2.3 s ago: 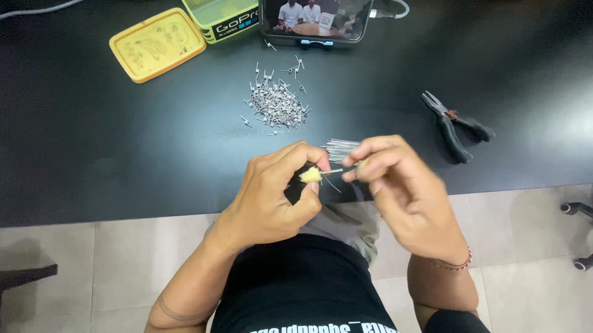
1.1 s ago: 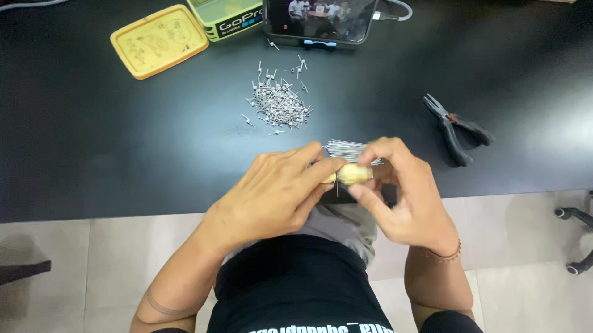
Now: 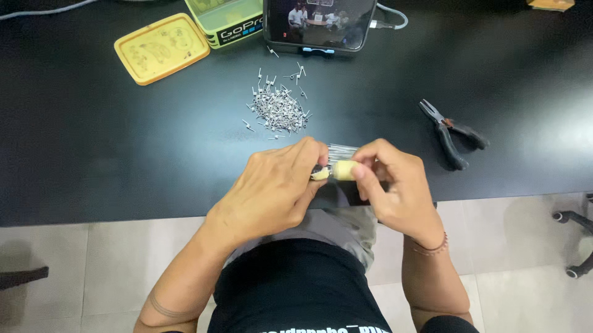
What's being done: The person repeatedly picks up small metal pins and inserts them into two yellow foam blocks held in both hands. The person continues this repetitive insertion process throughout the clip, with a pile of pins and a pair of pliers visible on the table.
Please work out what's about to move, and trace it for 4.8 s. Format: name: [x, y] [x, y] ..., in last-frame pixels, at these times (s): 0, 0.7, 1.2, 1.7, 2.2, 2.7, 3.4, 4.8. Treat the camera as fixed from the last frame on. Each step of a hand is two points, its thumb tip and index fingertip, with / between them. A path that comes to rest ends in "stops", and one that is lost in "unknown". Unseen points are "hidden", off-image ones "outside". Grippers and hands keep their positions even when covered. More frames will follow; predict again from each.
black-handled rod tool with yellow tip: [320, 173] [298, 160] [280, 150] [314, 202] [326, 219] [314, 181] [322, 181] [323, 180]
rounded yellow winding tool: [347, 170] hidden hidden [404, 188] [388, 191] [371, 193] [349, 177] [345, 175]
thin metal wire pin: hidden hidden hidden [348, 183] [337, 219] [336, 186] [335, 188] hidden
left hand: [320, 181]/[317, 167] [283, 150]/[245, 102] [303, 167]/[279, 141] [313, 215]/[321, 199] [330, 226]/[332, 216] [312, 193]/[325, 178] [324, 190]/[328, 179] [318, 187]/[346, 159]
right hand: [354, 166]/[354, 168] [363, 170]/[359, 170] [361, 170]/[363, 167] [371, 176]/[362, 167] [363, 190]/[349, 205] [353, 207]/[338, 188] [355, 184]/[356, 172] [359, 154]/[342, 163]

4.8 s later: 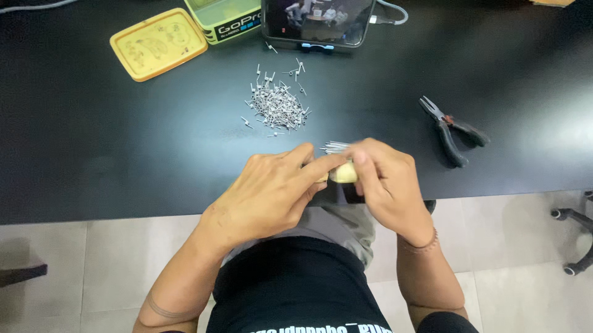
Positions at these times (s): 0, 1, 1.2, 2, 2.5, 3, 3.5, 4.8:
black-handled rod tool with yellow tip: [322, 178] [282, 131] [273, 120] [319, 216] [327, 215] [312, 178] [321, 179] [321, 174]
rounded yellow winding tool: [345, 173] hidden hidden [402, 200] [384, 184] [366, 169] [350, 173] [346, 171]
thin metal wire pin: hidden hidden hidden [344, 197] [337, 217] [333, 183] [336, 183] [329, 182]
left hand: [317, 185]/[345, 156] [236, 143]/[254, 106] [268, 131]/[265, 116] [319, 223]/[325, 210] [328, 221]/[333, 210] [311, 189]/[322, 177] [327, 189]/[331, 174] [324, 183]/[326, 171]
right hand: [359, 152]/[341, 161] [361, 171]/[358, 167] [365, 168]/[366, 170] [364, 187]/[352, 190] [364, 187]/[346, 202] [377, 177]/[362, 181] [354, 186]/[361, 161] [348, 182]/[357, 165]

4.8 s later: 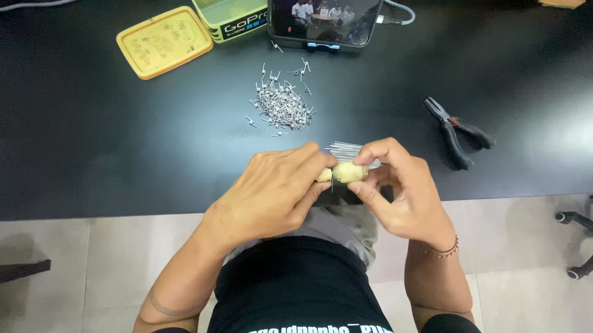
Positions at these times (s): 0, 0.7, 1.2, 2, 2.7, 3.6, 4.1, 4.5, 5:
black-handled rod tool with yellow tip: [324, 175] [323, 174] [304, 136] [281, 144] [324, 207] [330, 200] [324, 182] [329, 179] [343, 192]
rounded yellow winding tool: [349, 172] [348, 171] [388, 163] [392, 178] [413, 201] [405, 208] [378, 173] [358, 174] [365, 190]
thin metal wire pin: [332, 182] [334, 171] [314, 132] hidden hidden hidden hidden hidden hidden
thin metal wire pin: hidden hidden hidden hidden [351, 193] [341, 205] [343, 186] [342, 180] [351, 189]
left hand: [327, 183]/[329, 172] [316, 173]/[321, 167] [284, 149]/[293, 132] [285, 156]/[276, 137] [326, 213]/[330, 202] [332, 210]/[343, 195] [323, 192]/[334, 178] [336, 187]/[339, 174] [336, 193]/[363, 178]
right hand: [351, 183]/[360, 166] [358, 150]/[365, 191] [381, 162]/[370, 152] [373, 165]/[373, 167] [372, 184]/[363, 185] [367, 193]/[352, 200] [380, 187]/[395, 163] [365, 183]/[369, 168] [378, 166]/[354, 190]

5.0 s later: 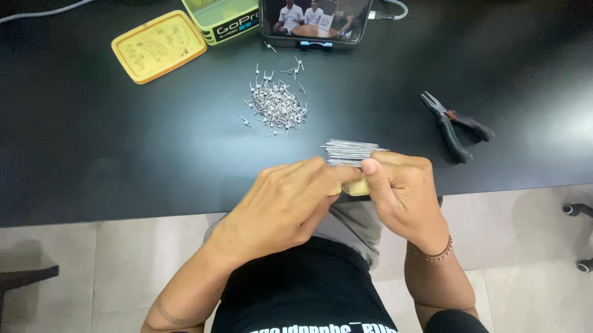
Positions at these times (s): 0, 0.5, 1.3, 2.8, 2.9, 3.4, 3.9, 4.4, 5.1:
black-handled rod tool with yellow tip: [335, 190] [327, 183] [314, 173] [274, 163] [284, 178] [323, 221] [322, 205] [312, 181] [321, 181]
rounded yellow winding tool: [358, 187] [351, 178] [340, 169] hidden [406, 183] [395, 178] [382, 173] [369, 168] [347, 175]
thin metal wire pin: [343, 187] [336, 180] [324, 171] hidden hidden hidden hidden hidden hidden
thin metal wire pin: hidden hidden hidden [351, 162] [350, 162] [335, 218] [333, 206] [333, 184] [332, 182]
left hand: [328, 191]/[354, 175] [319, 186]/[346, 171] [313, 180]/[312, 165] [283, 174]/[273, 153] [286, 191]/[288, 168] [325, 224]/[325, 217] [321, 212]/[329, 198] [322, 190]/[322, 178] [324, 189]/[328, 174]
right hand: [368, 162]/[348, 187] [366, 157]/[364, 195] [347, 163]/[350, 169] [374, 162]/[373, 163] [374, 168]/[373, 169] [349, 199]/[340, 207] [355, 192]/[343, 201] [376, 179]/[378, 176] [357, 178]/[355, 174]

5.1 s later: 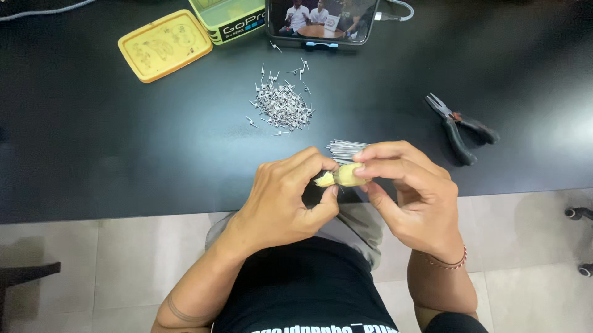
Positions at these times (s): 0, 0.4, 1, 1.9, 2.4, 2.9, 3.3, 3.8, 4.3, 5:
rounded yellow winding tool: [351, 174] [360, 182] [352, 171] [356, 176] [355, 174] [352, 169] [353, 167] [351, 171] [352, 169] [354, 167]
thin metal wire pin: [336, 181] [345, 182] hidden hidden [341, 172] [338, 167] [336, 169] [338, 177] [336, 171] [336, 167]
left hand: [328, 188]/[332, 173] [332, 190]/[349, 172] [325, 180]/[350, 159] [331, 184]/[354, 165] [330, 177]/[331, 171] [327, 176]/[323, 164] [324, 180]/[345, 157] [331, 183]/[334, 152] [327, 179]/[339, 160] [328, 182]/[322, 161]
right hand: [362, 178]/[359, 173] [374, 158]/[374, 193] [365, 161]/[349, 151] [370, 149]/[373, 190] [370, 148]/[373, 194] [365, 154]/[375, 187] [357, 179]/[364, 153] [364, 161]/[368, 180] [354, 183]/[363, 164] [356, 180]/[357, 158]

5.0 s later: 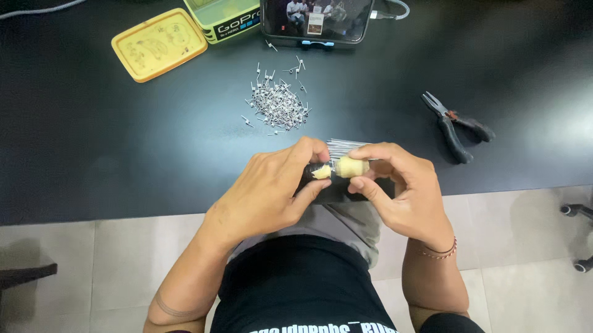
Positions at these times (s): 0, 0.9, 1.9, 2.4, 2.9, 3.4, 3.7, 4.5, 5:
black-handled rod tool with yellow tip: [322, 171] [260, 115] [321, 222] [314, 190] [313, 180] [317, 180] [327, 185] [327, 184] [324, 176]
rounded yellow winding tool: [351, 166] hidden hidden [391, 210] [361, 172] [345, 176] [352, 182] [352, 179] [350, 172]
thin metal wire pin: hidden hidden [337, 212] [329, 193] [331, 183] [331, 186] [337, 185] [334, 173] [332, 166]
left hand: [326, 182]/[319, 161] [286, 134]/[258, 106] [323, 226]/[324, 216] [317, 197]/[327, 187] [320, 191]/[323, 177] [322, 189]/[324, 176] [327, 195]/[329, 181] [326, 191]/[349, 168] [331, 191]/[339, 150]
right hand: [354, 179]/[355, 158] [368, 167]/[370, 170] [355, 188]/[342, 202] [352, 200]/[335, 197] [362, 189]/[373, 171] [352, 182]/[352, 170] [364, 164]/[381, 191] [370, 160]/[373, 193] [358, 169]/[358, 176]

